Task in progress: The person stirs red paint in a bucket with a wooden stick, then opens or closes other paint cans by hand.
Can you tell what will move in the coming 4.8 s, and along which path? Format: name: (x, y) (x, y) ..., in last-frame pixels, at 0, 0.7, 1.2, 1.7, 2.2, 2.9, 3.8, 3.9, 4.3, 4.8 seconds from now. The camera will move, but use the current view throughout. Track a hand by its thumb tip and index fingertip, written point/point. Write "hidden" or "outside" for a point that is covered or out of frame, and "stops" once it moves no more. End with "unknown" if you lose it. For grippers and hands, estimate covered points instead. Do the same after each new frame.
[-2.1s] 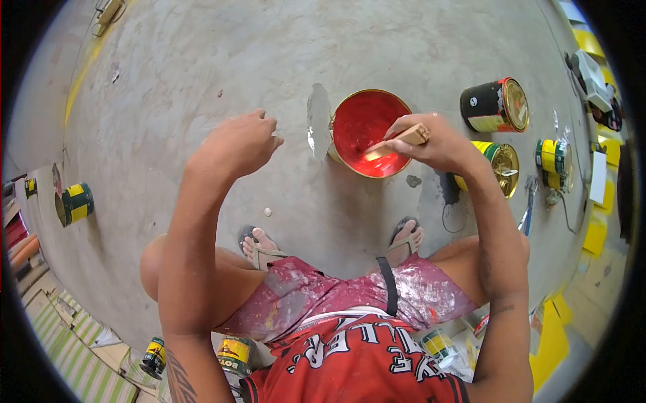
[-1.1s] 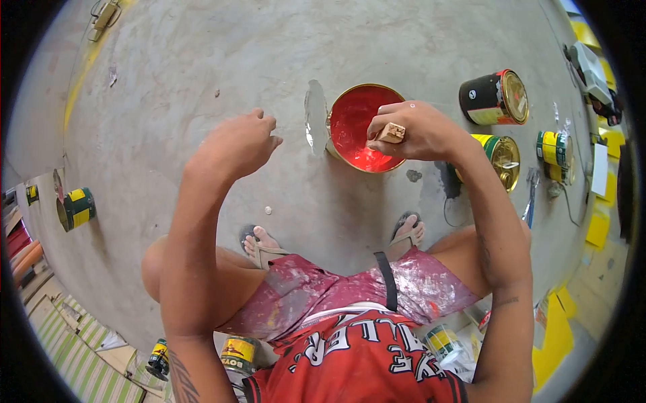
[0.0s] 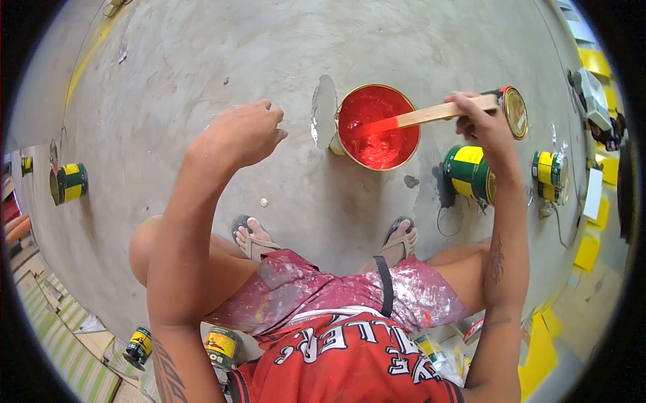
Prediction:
wooden stirring stick: (419, 117) (476, 107) (502, 104) (501, 108) (488, 108) (486, 110) (482, 108) (484, 108) (485, 108) (475, 106)
left hand: (278, 133)/(268, 128) (285, 142)/(273, 137) (284, 143)/(274, 136) (286, 145)/(275, 137) (288, 143)/(278, 135) stops
right hand: (457, 95)/(450, 105) (550, 107)/(530, 109) (564, 110)/(548, 116) (572, 110)/(552, 112) (576, 113)/(549, 105) (578, 112)/(548, 102) (573, 104)/(542, 96) (574, 105)/(543, 97) (576, 106)/(544, 98) (553, 93)/(530, 96)

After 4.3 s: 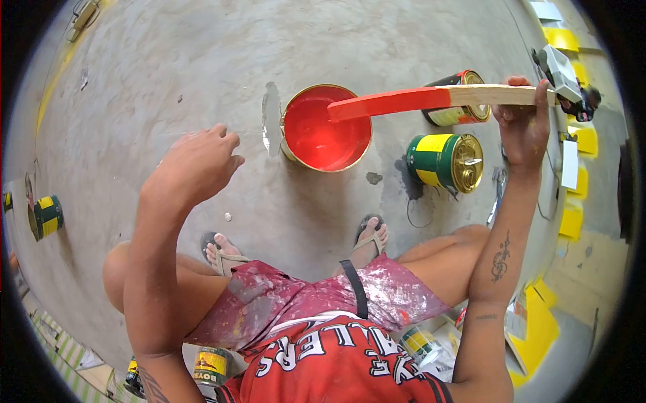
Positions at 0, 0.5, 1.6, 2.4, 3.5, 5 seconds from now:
wooden stirring stick: (442, 97) (432, 95) (340, 138) (364, 121) (358, 118) (332, 122)
right hand: (547, 84)/(510, 78) (519, 73)/(493, 78) (347, 137)/(345, 127) (357, 118)/(365, 116) (350, 122)/(356, 110) (334, 135)/(329, 116)

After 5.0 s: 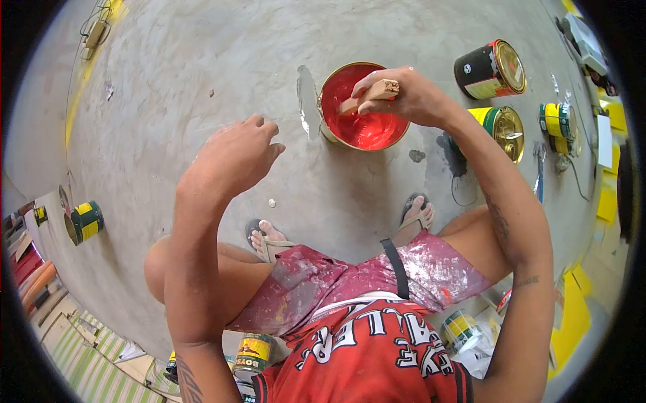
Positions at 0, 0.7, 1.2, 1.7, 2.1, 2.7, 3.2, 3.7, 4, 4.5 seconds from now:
wooden stirring stick: (361, 100) (381, 105) (410, 73) (447, 61) (478, 66) (480, 64) (423, 68) (355, 69) stops
left hand: (277, 146)/(266, 141) (276, 146)/(264, 142) (274, 147)/(264, 142) (276, 143)/(267, 136) (275, 141)/(267, 134) (275, 142)/(267, 134) (277, 142)/(270, 135) (282, 148)/(270, 143) (322, 200)/(310, 187) (431, 182)/(425, 181)
right hand: (364, 112)/(357, 95) (381, 93)/(385, 91) (459, 40)/(443, 48) (527, 41)/(502, 45) (541, 43)/(521, 44) (544, 42)/(524, 44) (492, 28)/(472, 39) (468, 41)/(466, 35) (523, 122)/(517, 113) (502, 139)/(506, 135)

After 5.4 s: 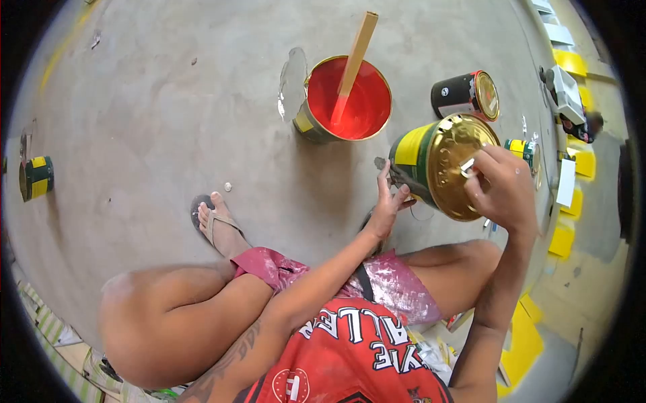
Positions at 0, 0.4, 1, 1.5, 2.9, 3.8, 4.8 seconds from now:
large green and yellow can with gold top and handle: (440, 164) (428, 153) (423, 144) (423, 143) (425, 150) (425, 159) (425, 156)
left hand: (404, 184)/(385, 163) (392, 185)/(391, 172) (401, 185)/(428, 183) (404, 185)/(433, 184) (414, 185)/(447, 193) (418, 185)/(449, 189) (422, 187)/(448, 189)
right hand: (475, 174)/(485, 173) (432, 155)/(442, 152) (423, 145)/(430, 140) (418, 141)/(423, 136) (406, 121)/(405, 115) (412, 120)/(409, 112) (412, 121)/(407, 113)

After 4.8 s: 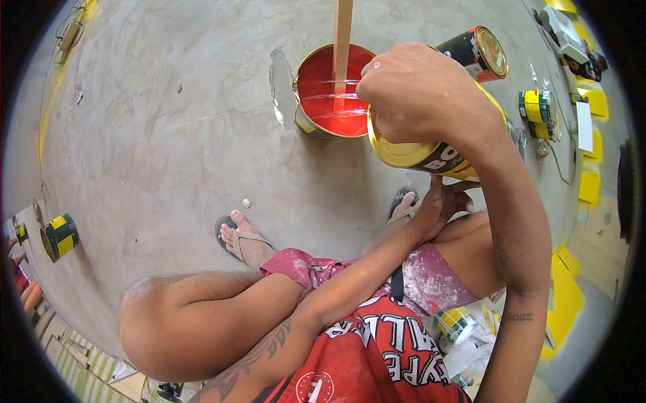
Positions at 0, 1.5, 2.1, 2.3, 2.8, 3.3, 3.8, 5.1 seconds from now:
wooden stirring stick: (342, 48) (342, 48) (342, 48) (342, 48) (342, 48) (342, 48) (341, 61) (382, 97)
large green and yellow can with gold top and handle: (432, 134) (435, 133) (429, 129) (427, 120) (467, 124) (479, 126) stops
left hand: (433, 170)/(463, 165) (432, 168)/(475, 171) (425, 172)/(454, 167) (417, 173)/(411, 163) (431, 193)/(420, 186) (321, 280)/(316, 273) (323, 270)/(320, 255) (314, 207)/(312, 189)
right hand: (403, 109)/(396, 100) (397, 108)/(392, 100) (412, 108)/(407, 102) (447, 118)/(449, 116) (497, 134)/(501, 131) (496, 84)/(491, 79) (333, 26)/(337, 27) (386, 97)/(382, 81)

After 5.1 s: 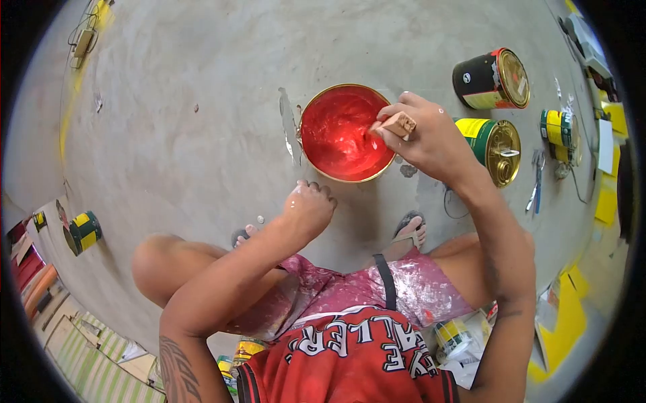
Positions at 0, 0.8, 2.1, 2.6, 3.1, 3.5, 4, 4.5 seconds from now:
wooden stirring stick: (386, 129) (366, 127) (366, 147) (367, 149) (362, 150) (356, 140) (356, 146) (357, 147)
left hand: (324, 222)/(323, 206) (331, 209)/(343, 173) (335, 209)/(348, 172) (334, 211)/(344, 174) (333, 210)/(339, 176) (333, 209)/(342, 173) (330, 206)/(344, 174) (335, 210)/(345, 173)
right hand: (386, 135)/(383, 118) (366, 138)/(368, 123) (375, 152)/(368, 137) (375, 159)/(367, 142) (368, 157)/(363, 142) (365, 148)/(360, 137) (364, 153)/(358, 139) (363, 157)/(363, 143)

